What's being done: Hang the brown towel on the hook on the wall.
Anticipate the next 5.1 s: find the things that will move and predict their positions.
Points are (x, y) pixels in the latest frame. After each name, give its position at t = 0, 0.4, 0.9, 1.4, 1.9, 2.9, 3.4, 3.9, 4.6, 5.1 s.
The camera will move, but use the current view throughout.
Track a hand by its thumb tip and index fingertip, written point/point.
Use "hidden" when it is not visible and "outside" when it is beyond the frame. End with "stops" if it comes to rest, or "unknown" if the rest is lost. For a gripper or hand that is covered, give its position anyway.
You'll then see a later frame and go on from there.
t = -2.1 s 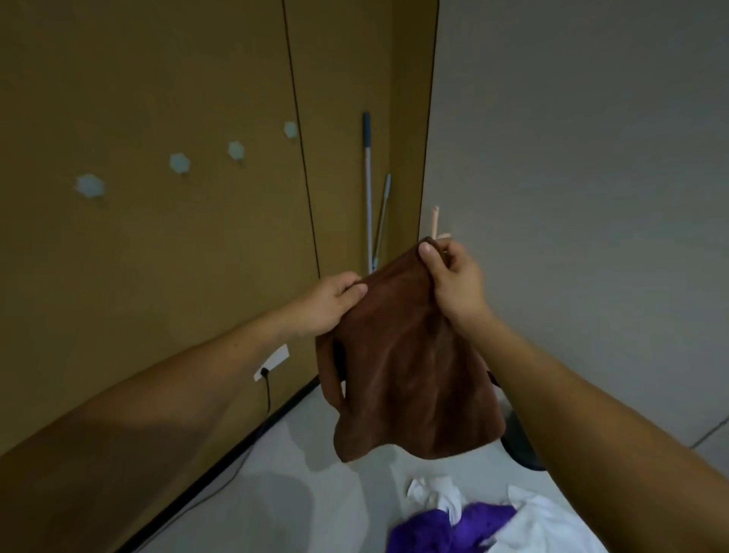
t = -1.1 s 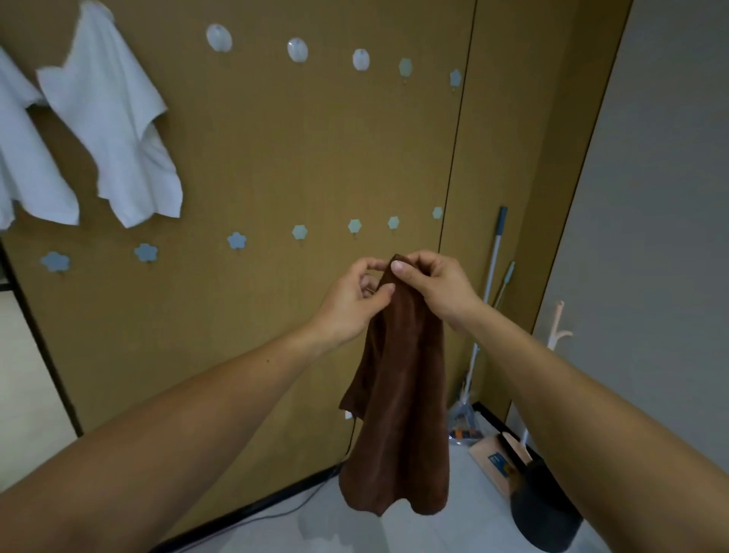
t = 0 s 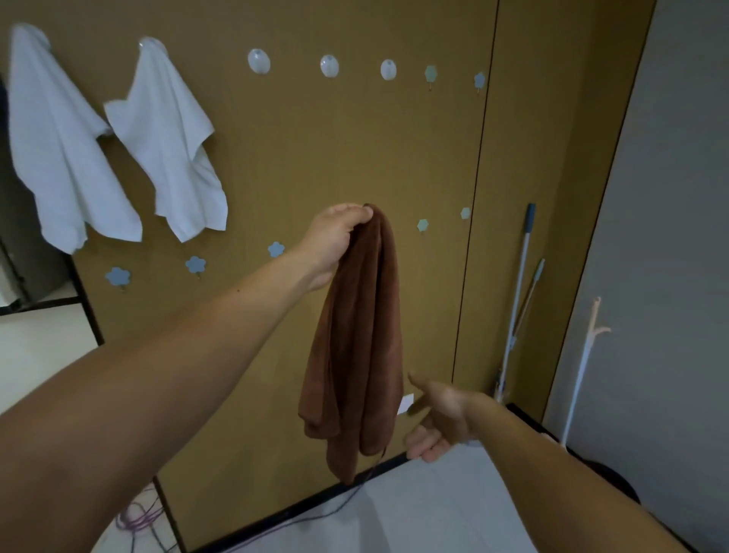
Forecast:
brown towel: (357, 348) (355, 342) (309, 380) (292, 355) (271, 377) (272, 354) (278, 346) (259, 365) (172, 338) (199, 325)
left hand: (370, 212)/(374, 217) (330, 217)/(339, 218) (230, 267)/(228, 277) (199, 279)/(203, 285) (190, 302)/(196, 308) (144, 284)/(162, 291) (137, 297)/(150, 307) (165, 283)/(149, 306) (151, 297)/(158, 306) (165, 290)/(170, 293)
right hand: (409, 373)/(405, 420) (398, 360)/(388, 386) (416, 312)/(419, 320) (397, 284)/(393, 289) (379, 302)/(384, 290) (352, 271)/(354, 273) (339, 274)/(348, 275) (313, 268)/(316, 260) (211, 284)/(229, 289) (207, 292)/(211, 291)

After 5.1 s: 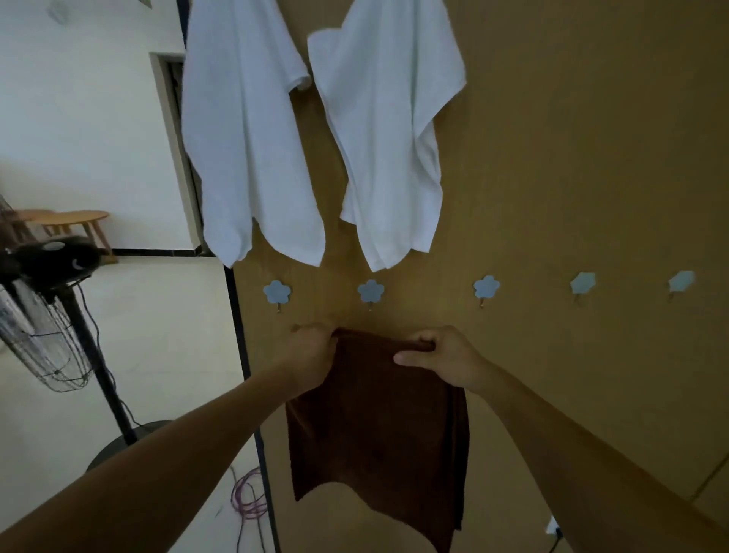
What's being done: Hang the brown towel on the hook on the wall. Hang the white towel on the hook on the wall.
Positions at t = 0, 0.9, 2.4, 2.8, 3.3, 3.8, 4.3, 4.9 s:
brown towel: (382, 424) (374, 368) (380, 384) (371, 413) (389, 380) stops
left hand: (332, 330)/(336, 333) (358, 322)/(351, 339) (369, 359)/(355, 343) (360, 400)/(343, 363) outside unknown
right hand: (394, 354)/(397, 352) (379, 321)/(386, 333) (378, 358)/(384, 347) (408, 405)/(420, 379) outside unknown

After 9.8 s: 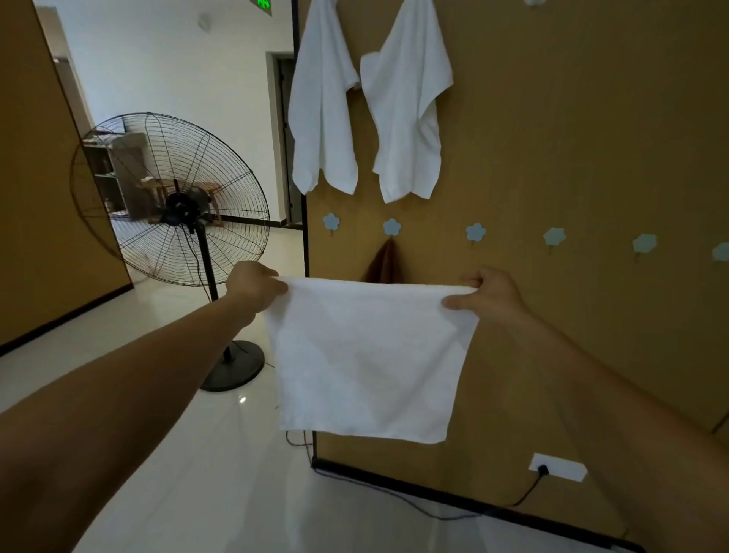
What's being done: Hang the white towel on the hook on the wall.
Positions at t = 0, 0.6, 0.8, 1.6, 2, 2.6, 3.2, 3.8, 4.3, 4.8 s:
white towel: (367, 359) (300, 324) (292, 301) (304, 289) (321, 270) (322, 288) (314, 284) (322, 296) stops
left hand: (281, 287)/(281, 279) (244, 255)/(231, 262) (235, 247)/(233, 239) (304, 238)/(299, 251) (314, 219)/(314, 228) (329, 245)/(327, 254) (328, 251)/(332, 243) (321, 272)/(329, 264) (324, 286)/(326, 277) (328, 274)/(330, 267)
right hand: (440, 303)/(458, 283) (380, 277)/(388, 282) (368, 257)/(366, 251) (328, 253)/(335, 258) (341, 224)/(346, 235) (340, 247)/(340, 256) (327, 241)/(330, 243) (338, 275)/(338, 273) (343, 286)/(338, 289) (347, 306)/(350, 311)

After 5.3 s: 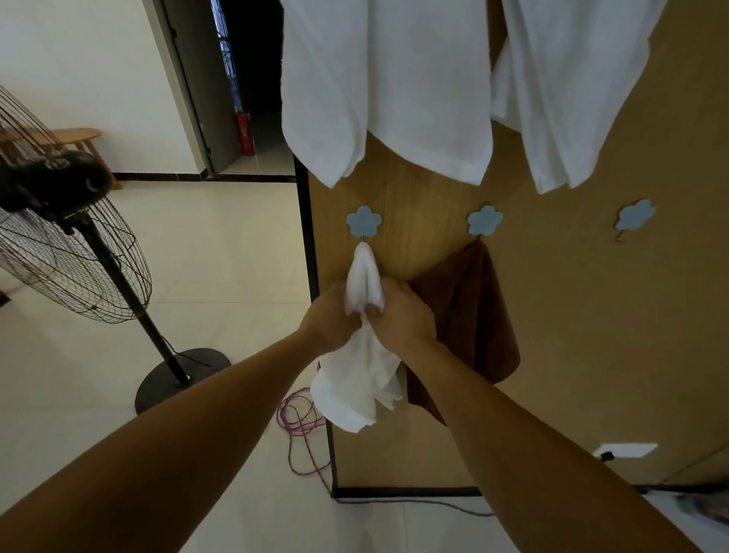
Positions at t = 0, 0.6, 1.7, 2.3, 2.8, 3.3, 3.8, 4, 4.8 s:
right hand: (368, 301)/(378, 286) (386, 308)/(398, 280) unknown

